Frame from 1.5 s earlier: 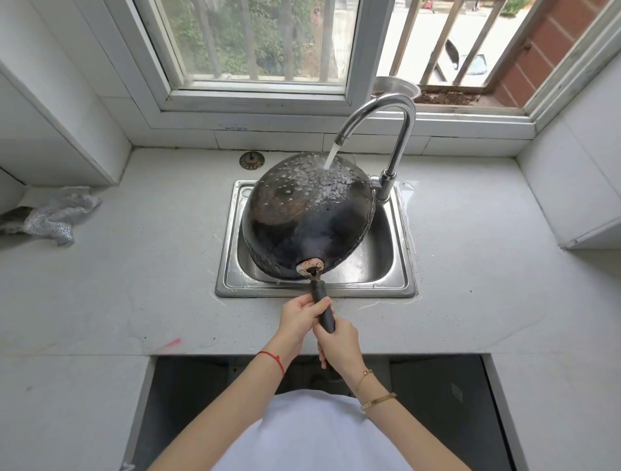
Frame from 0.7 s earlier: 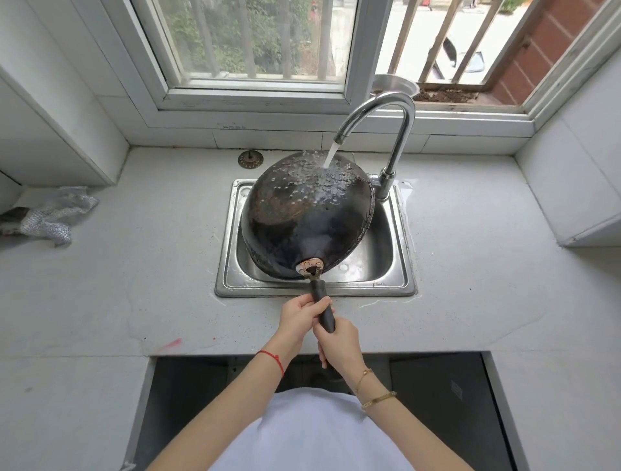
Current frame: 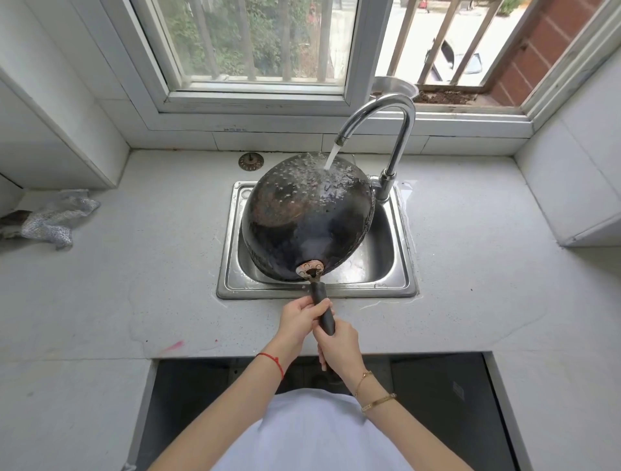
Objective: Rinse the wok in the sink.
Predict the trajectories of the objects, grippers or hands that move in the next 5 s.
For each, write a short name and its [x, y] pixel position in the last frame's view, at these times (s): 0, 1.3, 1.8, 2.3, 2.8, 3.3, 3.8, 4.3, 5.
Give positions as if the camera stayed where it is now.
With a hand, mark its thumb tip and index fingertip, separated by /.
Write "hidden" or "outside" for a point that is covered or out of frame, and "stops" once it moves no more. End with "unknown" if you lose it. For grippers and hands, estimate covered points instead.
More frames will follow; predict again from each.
black wok: [309, 217] [308, 218] [302, 220] [286, 212] [268, 228] [294, 216] [289, 223] [291, 225] [293, 217]
left hand: [328, 302]/[327, 299] [330, 306]/[330, 302] [326, 307]/[326, 303] [318, 303]/[324, 300] [323, 311]/[332, 310] [337, 304]/[349, 304] [325, 310]/[335, 308] [321, 312]/[325, 308] [326, 315]/[331, 303]
right hand: [314, 319]/[314, 331] [318, 324]/[319, 335] [316, 328]/[317, 334] [313, 323]/[317, 332] [320, 334]/[328, 341] [333, 326]/[344, 330] [316, 330]/[320, 338] [309, 334]/[310, 341] [318, 325]/[318, 337]

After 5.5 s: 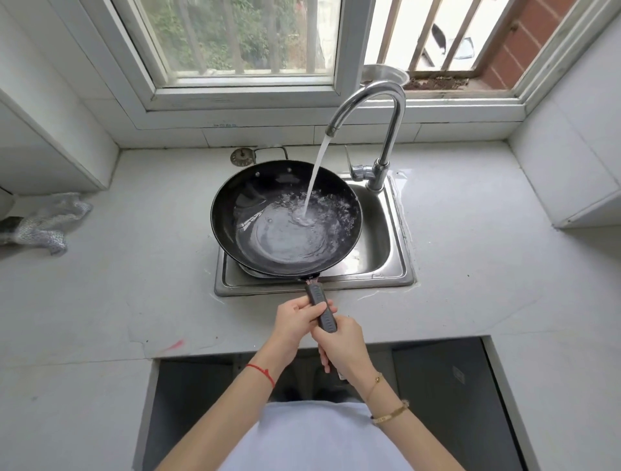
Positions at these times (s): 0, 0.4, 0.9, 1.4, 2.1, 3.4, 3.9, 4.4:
black wok: [286, 218] [302, 207] [293, 212] [300, 215] stops
right hand: [314, 324]/[314, 336] [321, 318]/[320, 328] [315, 320]/[316, 331] [317, 321]/[317, 333] [316, 325]/[324, 333] [343, 161]/[352, 143] [349, 247]/[353, 234] [317, 326]/[325, 328]

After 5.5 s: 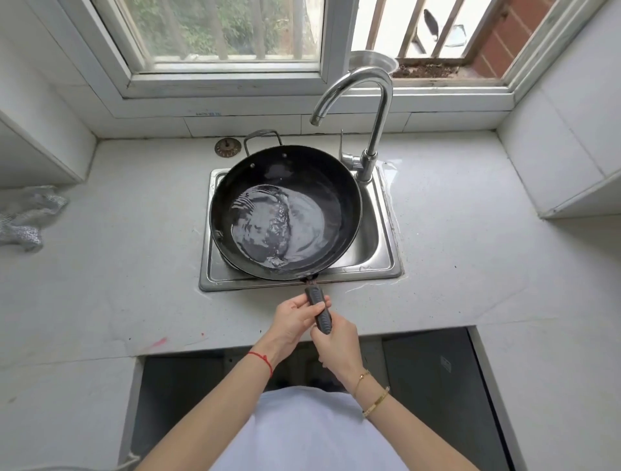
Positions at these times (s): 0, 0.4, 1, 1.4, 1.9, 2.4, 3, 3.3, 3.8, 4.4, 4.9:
black wok: [285, 214] [264, 219] [280, 208] [253, 216] [257, 208] [257, 207] [262, 206] [247, 183] [227, 153] [213, 136] [213, 141]
left hand: [324, 307]/[324, 296] [315, 305]/[314, 299] [320, 301]/[321, 292] [310, 305]/[306, 295] [306, 299]/[300, 293] [294, 289]/[305, 287] [315, 292]/[317, 296] [298, 282]/[298, 285] [270, 274]/[273, 275] [261, 273]/[267, 272] [259, 278]/[265, 279]
right hand: [314, 324]/[312, 327] [308, 329]/[304, 331] [313, 319]/[311, 325] [303, 333]/[304, 335] [290, 326]/[293, 329] [287, 323]/[292, 325] [308, 322]/[311, 331] [287, 315]/[291, 323] [252, 309]/[255, 315] [241, 311]/[245, 315] [238, 318]/[241, 319]

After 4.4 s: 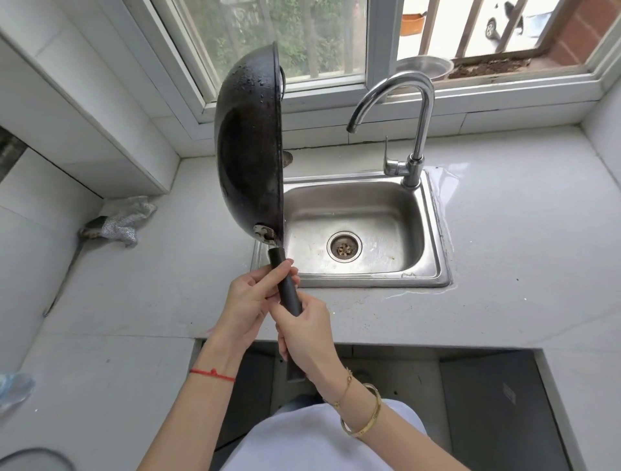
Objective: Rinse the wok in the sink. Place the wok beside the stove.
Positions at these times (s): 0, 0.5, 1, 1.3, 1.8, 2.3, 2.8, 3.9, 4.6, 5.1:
black wok: [250, 146] [250, 150] [253, 150] [249, 148] [261, 169] [232, 204] [225, 252] hidden hidden hidden
left hand: [288, 266]/[296, 267] [286, 271]/[294, 273] [290, 269]/[297, 269] [298, 266]/[305, 260] [315, 274]/[326, 266] [312, 309]/[313, 296] [288, 400]/[296, 375] unknown
right hand: [270, 300]/[273, 304] [266, 305]/[269, 306] [269, 302]/[273, 307] [281, 303]/[289, 310] [305, 311]/[312, 315] [305, 342]/[312, 349] [272, 440]/[270, 459] outside unknown

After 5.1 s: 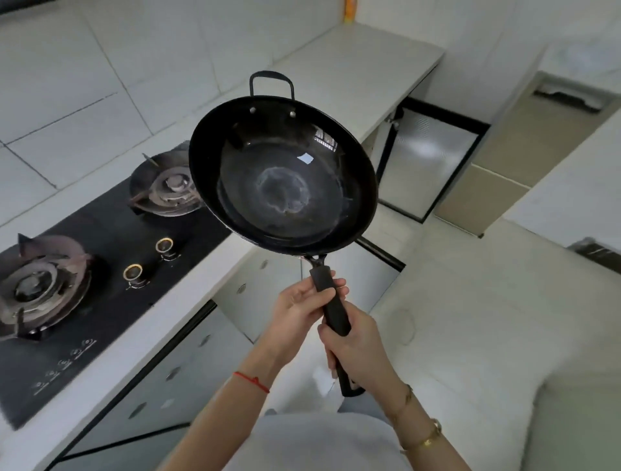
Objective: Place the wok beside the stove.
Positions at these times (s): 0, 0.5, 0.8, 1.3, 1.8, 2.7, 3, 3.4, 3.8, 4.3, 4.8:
black wok: [283, 176] [443, 132] [462, 112] [447, 60] [400, 42] [265, 69] [250, 75] [245, 84] [246, 83] [249, 81] [251, 77]
left hand: [330, 292]/[335, 277] [480, 228]/[479, 220] [492, 193]/[492, 186] [484, 124]/[485, 119] [441, 92]/[434, 89] [309, 107]/[308, 110] [293, 113]/[293, 115] [292, 122]/[292, 121] [291, 121]/[290, 120] [298, 123]/[288, 123] [298, 122]/[287, 123]
right hand: [324, 326]/[324, 326] [480, 253]/[485, 251] [495, 213]/[503, 209] [489, 135]/[492, 135] [452, 103]/[456, 101] [315, 118]/[314, 119] [297, 121]/[297, 123] [295, 130]/[294, 131] [294, 130]/[296, 132] [303, 129]/[307, 132] [301, 128]/[305, 130]

